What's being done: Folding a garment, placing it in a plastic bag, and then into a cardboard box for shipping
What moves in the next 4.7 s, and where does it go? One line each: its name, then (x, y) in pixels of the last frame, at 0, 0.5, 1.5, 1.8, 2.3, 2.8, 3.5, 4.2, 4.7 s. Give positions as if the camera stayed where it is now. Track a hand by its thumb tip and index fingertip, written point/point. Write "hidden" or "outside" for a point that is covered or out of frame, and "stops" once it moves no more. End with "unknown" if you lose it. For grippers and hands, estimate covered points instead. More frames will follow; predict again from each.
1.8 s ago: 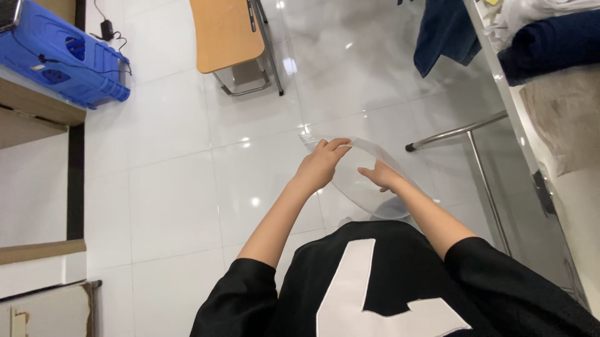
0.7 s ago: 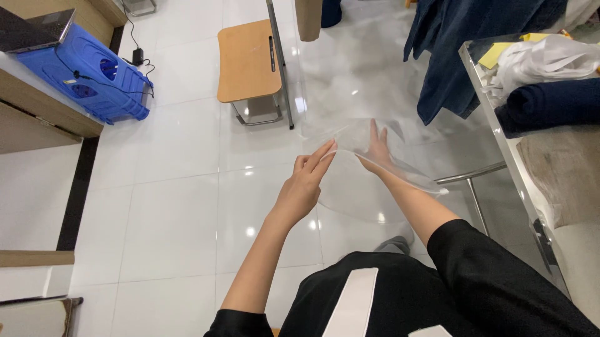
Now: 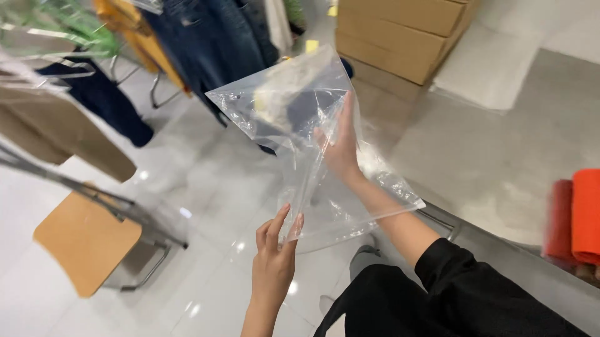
clear plastic zip bag: (314, 154) (469, 152) (505, 140) (499, 142) (499, 133) stops
rolled navy garment: (317, 101) (317, 101) (317, 101) (317, 101) (317, 101) (317, 101) (319, 94) (328, 105) (347, 117)
left hand: (273, 246)/(302, 217) (411, 185)/(453, 177) (448, 155)/(488, 139) (443, 173)/(454, 170) (496, 145)/(533, 132) (449, 98)/(468, 88) (327, 91)/(331, 85) (331, 96)/(320, 87) (348, 116)/(333, 98)
right hand: (318, 126)/(350, 95) (540, 94)/(508, 84) (487, 146)/(500, 140) (489, 180)/(491, 177) (469, 190)/(478, 182) (468, 187)/(477, 182) (444, 171)/(443, 177) (395, 151)/(390, 150) (392, 149)/(391, 145)

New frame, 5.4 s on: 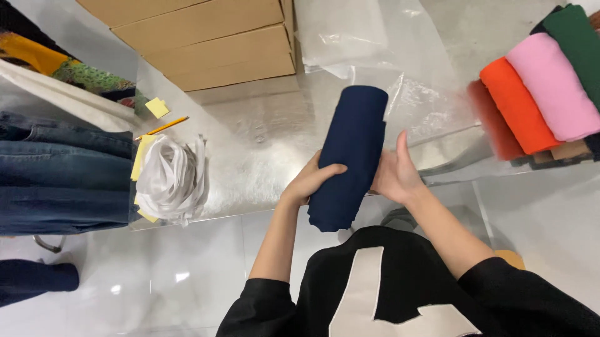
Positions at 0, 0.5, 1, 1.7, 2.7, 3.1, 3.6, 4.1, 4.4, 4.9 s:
clear plastic zip bag: (398, 70) (398, 70) (398, 77) (408, 76) (388, 106) (389, 107) (396, 114) (414, 126) (415, 123) (410, 122)
rolled navy garment: (349, 157) (470, 148) (461, 162) (424, 175) (388, 113) (383, 123) (401, 129) (415, 138) stops
left hand: (355, 166)/(335, 148) (406, 159)/(406, 141) (376, 150)/(381, 139) (365, 121)/(388, 99) (349, 172)/(377, 167) (339, 172)/(335, 171) (352, 182)/(347, 187) (367, 181)/(349, 167) (362, 179)/(346, 167) (371, 184)/(346, 159)
right hand: (405, 129)/(359, 140) (464, 129)/(481, 117) (457, 147)/(464, 135) (412, 177)/(406, 144) (406, 100)/(386, 110) (391, 117)/(396, 141) (436, 158)/(472, 140) (400, 168)/(412, 141) (392, 174)/(396, 145) (393, 180)/(388, 159)

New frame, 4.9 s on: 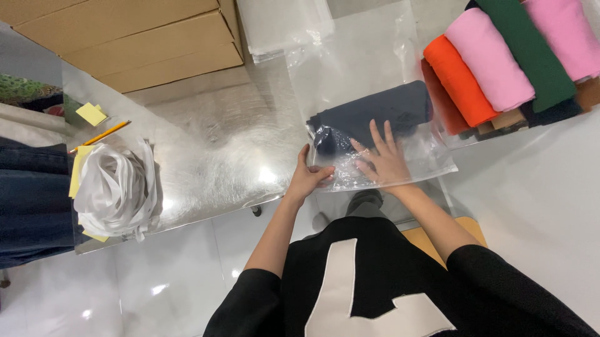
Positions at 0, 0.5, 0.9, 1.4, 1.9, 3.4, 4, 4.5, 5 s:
clear plastic zip bag: (367, 103) (355, 103) (343, 108) (339, 109) (317, 128) (331, 131) (325, 135) (316, 121) (314, 117)
rolled navy garment: (369, 117) (352, 99) (335, 88) (328, 76) (295, 70) (302, 76) (302, 76) (300, 76) (305, 78)
left hand: (335, 169)/(308, 147) (329, 177)/(306, 154) (291, 152)/(285, 152) (309, 156)/(298, 152) (286, 175)/(280, 168) (276, 159)/(281, 160) (259, 155)/(261, 155) (291, 110)/(276, 88) (297, 123)/(291, 100)
right hand: (356, 162)/(349, 142) (343, 139)/(333, 119) (326, 131)/(319, 103) (322, 116)/(314, 95) (295, 107)/(285, 86) (391, 185)/(384, 187) (372, 99)/(366, 102) (322, 84)/(319, 61) (317, 101)/(313, 77)

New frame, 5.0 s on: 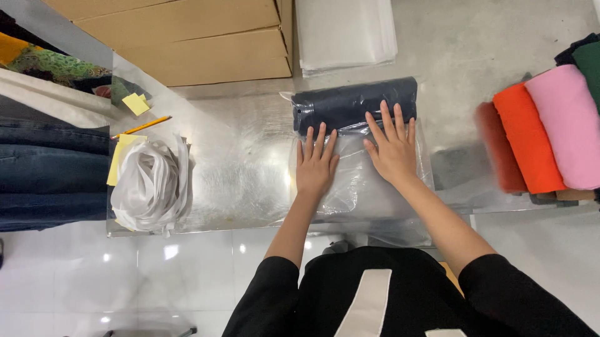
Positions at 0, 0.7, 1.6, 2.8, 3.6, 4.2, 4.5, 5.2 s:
clear plastic zip bag: (358, 154) (363, 142) (364, 150) (367, 146) (361, 157) (360, 165) (361, 167) (362, 181)
left hand: (338, 156)/(336, 131) (342, 143)/(341, 119) (333, 156)/(317, 134) (341, 179)/(334, 158) (311, 205)/(294, 188) (304, 223)/(296, 221) (299, 235)/(298, 237) (341, 263)/(344, 259)
right hand: (365, 139)/(365, 114) (372, 134)/(369, 109) (402, 145)/(410, 127) (342, 183)/(344, 161) (412, 198)/(427, 184) (416, 216)/(426, 216) (417, 229)/(419, 231) (435, 261)/(433, 258)

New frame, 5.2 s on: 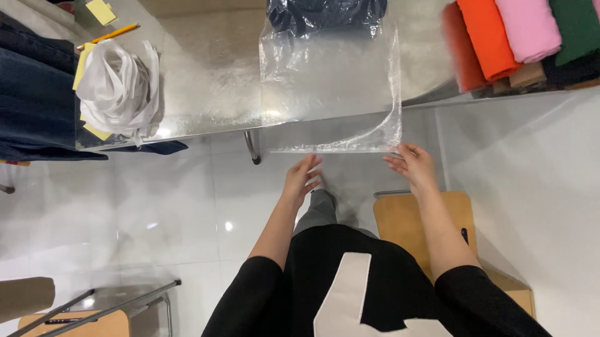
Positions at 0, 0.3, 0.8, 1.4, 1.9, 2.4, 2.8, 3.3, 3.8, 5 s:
clear plastic zip bag: (330, 67) (328, 65) (328, 69) (326, 71) (334, 73) (340, 78) (340, 74) (335, 45) (333, 39) outside
rolled navy garment: (326, 14) (326, 14) (326, 14) (326, 14) (326, 14) (326, 14) (326, 14) (326, 14) (326, 14) outside
left hand: (312, 153)/(316, 157) (390, 150)/(388, 157) (394, 150)/(390, 157) (398, 144)/(402, 162) (368, 143)/(369, 158) (276, 160)/(279, 172) (268, 155)/(275, 174) (268, 90)/(259, 87) (273, 73)/(274, 77) outside
right hand: (399, 144)/(399, 147) (394, 148)/(395, 151) (399, 145)/(397, 151) (401, 150)/(394, 157) (412, 150)/(408, 155) (419, 153)/(413, 157) (426, 141)/(424, 145) (417, 84)/(417, 78) (393, 59)/(397, 65) outside

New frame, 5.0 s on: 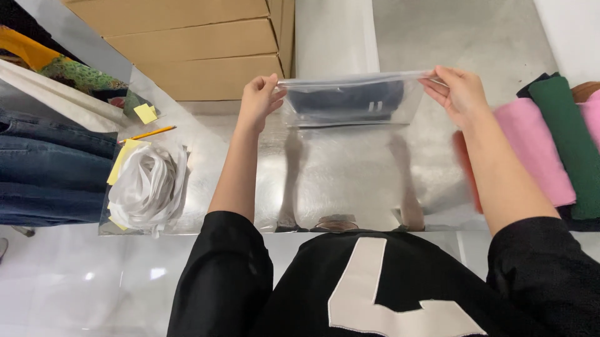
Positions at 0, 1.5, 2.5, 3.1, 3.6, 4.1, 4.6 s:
clear plastic zip bag: (349, 98) (357, 153) (353, 157) (354, 153) (353, 151) (352, 154) (355, 148)
rolled navy garment: (345, 99) (352, 131) (343, 129) stops
left hand: (275, 74)/(272, 88) (317, 140)/(304, 118) (340, 188)/(341, 176) (333, 189)/(337, 170) (318, 191)/(320, 171) (297, 186)/(297, 167) (287, 173)/(281, 161)
right hand: (436, 69)/(430, 74) (408, 133)/(419, 123) (338, 177)/(330, 168) (340, 187)/(339, 169) (379, 184)/(383, 164) (397, 180)/(404, 161) (418, 168)/(427, 155)

